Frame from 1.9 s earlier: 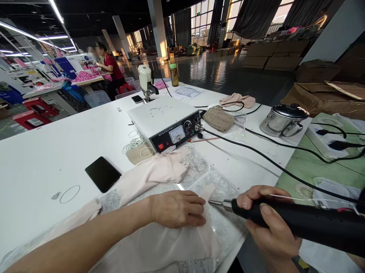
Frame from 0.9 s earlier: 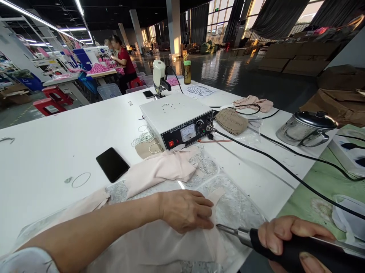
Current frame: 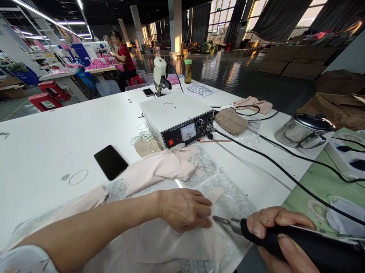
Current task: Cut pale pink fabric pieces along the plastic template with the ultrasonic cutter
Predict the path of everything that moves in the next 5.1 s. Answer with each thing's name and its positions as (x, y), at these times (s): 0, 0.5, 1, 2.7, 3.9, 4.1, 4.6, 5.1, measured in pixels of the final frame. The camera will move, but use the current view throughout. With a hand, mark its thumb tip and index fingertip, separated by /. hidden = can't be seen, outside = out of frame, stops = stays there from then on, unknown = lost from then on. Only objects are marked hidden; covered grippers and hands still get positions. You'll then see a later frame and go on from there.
black handheld ultrasonic cutter: (297, 242) (294, 235) (295, 231) (241, 235) stops
pale pink fabric piece: (168, 243) (169, 243) (169, 242) (138, 259) outside outside outside outside
left hand: (198, 225)/(206, 229) (197, 225)/(206, 229) (197, 225)/(205, 230) (182, 223)/(182, 224) outside outside outside outside
right hand: (283, 227)/(285, 229) (275, 222)/(278, 219) (278, 218)/(283, 215) (232, 266)/(222, 230) outside outside unknown

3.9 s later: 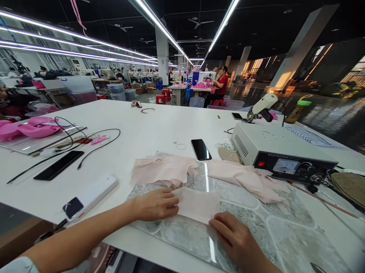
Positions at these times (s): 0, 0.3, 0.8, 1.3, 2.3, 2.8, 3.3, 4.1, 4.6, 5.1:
black handheld ultrasonic cutter: (318, 269) (318, 269) (318, 269) (318, 269) (318, 269) (318, 269) (318, 269) (318, 269) (318, 269) outside
pale pink fabric piece: (195, 205) (194, 206) (194, 207) (187, 198) (157, 164) stops
pale pink fabric piece: (242, 177) (242, 177) (242, 177) (242, 177) (238, 174) (237, 172) (235, 188) (235, 228) (241, 225) (228, 209)
left hand: (175, 209)/(175, 214) (171, 211)/(173, 215) (166, 223)/(165, 223) (155, 186)/(162, 185) (227, 180)/(228, 174) (230, 172)/(230, 167) (211, 188)/(209, 194) (220, 229)/(224, 231) (232, 231)/(239, 234) (262, 259)/(278, 261)

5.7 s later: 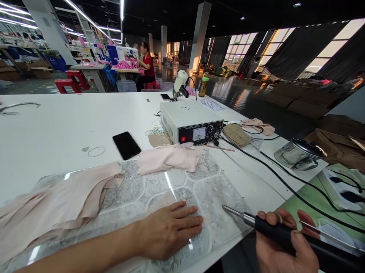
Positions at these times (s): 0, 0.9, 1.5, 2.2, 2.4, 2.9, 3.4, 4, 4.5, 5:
black handheld ultrasonic cutter: (299, 243) (277, 231) (273, 227) (265, 218) (265, 219) (274, 230) (254, 223) (250, 219) (253, 231) (256, 234)
right hand: (292, 229)/(298, 215) (282, 230)/(282, 226) (273, 225)/(277, 225) (265, 215)/(267, 216) (262, 215)/(266, 217) (265, 219)/(266, 218) (252, 215)/(254, 215) (244, 211)/(248, 213) (253, 221)/(256, 222) (250, 220)/(255, 222)

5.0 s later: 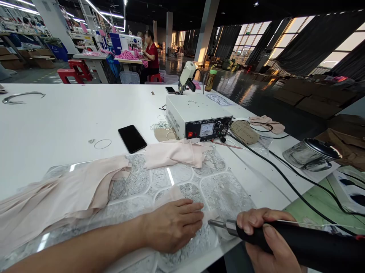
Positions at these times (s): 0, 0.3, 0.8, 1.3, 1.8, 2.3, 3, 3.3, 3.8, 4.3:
black handheld ultrasonic cutter: (294, 242) (313, 249) (303, 233) (300, 225) (303, 222) (279, 222) (273, 237) (271, 237) (265, 237) (258, 235)
pale pink fabric piece: (168, 200) (168, 201) (155, 234) (158, 226) (156, 223) (158, 226) (157, 233) stops
left hand: (197, 234)/(205, 226) (198, 233)/(208, 224) (193, 216)/(195, 214) (196, 225)/(202, 224) (189, 224)/(207, 220) (188, 225)/(205, 222) (189, 226)/(207, 223) (189, 225)/(207, 221) (189, 225)/(206, 225) (189, 225)/(205, 225)
right hand: (265, 221)/(270, 223) (282, 225)/(285, 222) (275, 211)/(277, 209) (274, 205)/(276, 202) (273, 203)/(275, 200) (273, 209)/(274, 204) (260, 223)/(265, 221) (257, 223)/(263, 222) (253, 223)/(259, 222) (244, 224)/(251, 223)

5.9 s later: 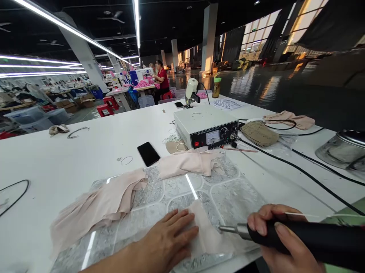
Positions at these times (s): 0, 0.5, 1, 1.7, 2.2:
black handheld ultrasonic cutter: (297, 240) (284, 215) (265, 201) (253, 199) (254, 200)
pale pink fabric piece: (195, 241) (197, 241) (192, 237) (194, 230) (194, 229)
left hand: (190, 256)/(199, 233) (187, 253)/(200, 231) (188, 236)/(195, 226) (190, 227)/(192, 222) (191, 225)/(192, 222)
right hand: (275, 218)/(277, 216) (256, 202)/(255, 199) (239, 190)/(243, 189) (232, 188)/(234, 187) (234, 189)/(236, 188)

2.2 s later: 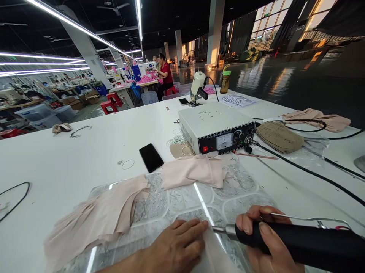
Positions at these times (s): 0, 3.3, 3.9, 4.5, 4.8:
black handheld ultrasonic cutter: (294, 242) hidden (282, 235) (314, 249) (320, 245)
pale pink fabric piece: (205, 259) (209, 253) (210, 256) (212, 261) (215, 259)
left hand: (201, 254)/(201, 248) (204, 248)/(200, 245) (204, 250)/(202, 243) (205, 256)/(217, 233) (208, 249)/(218, 235)

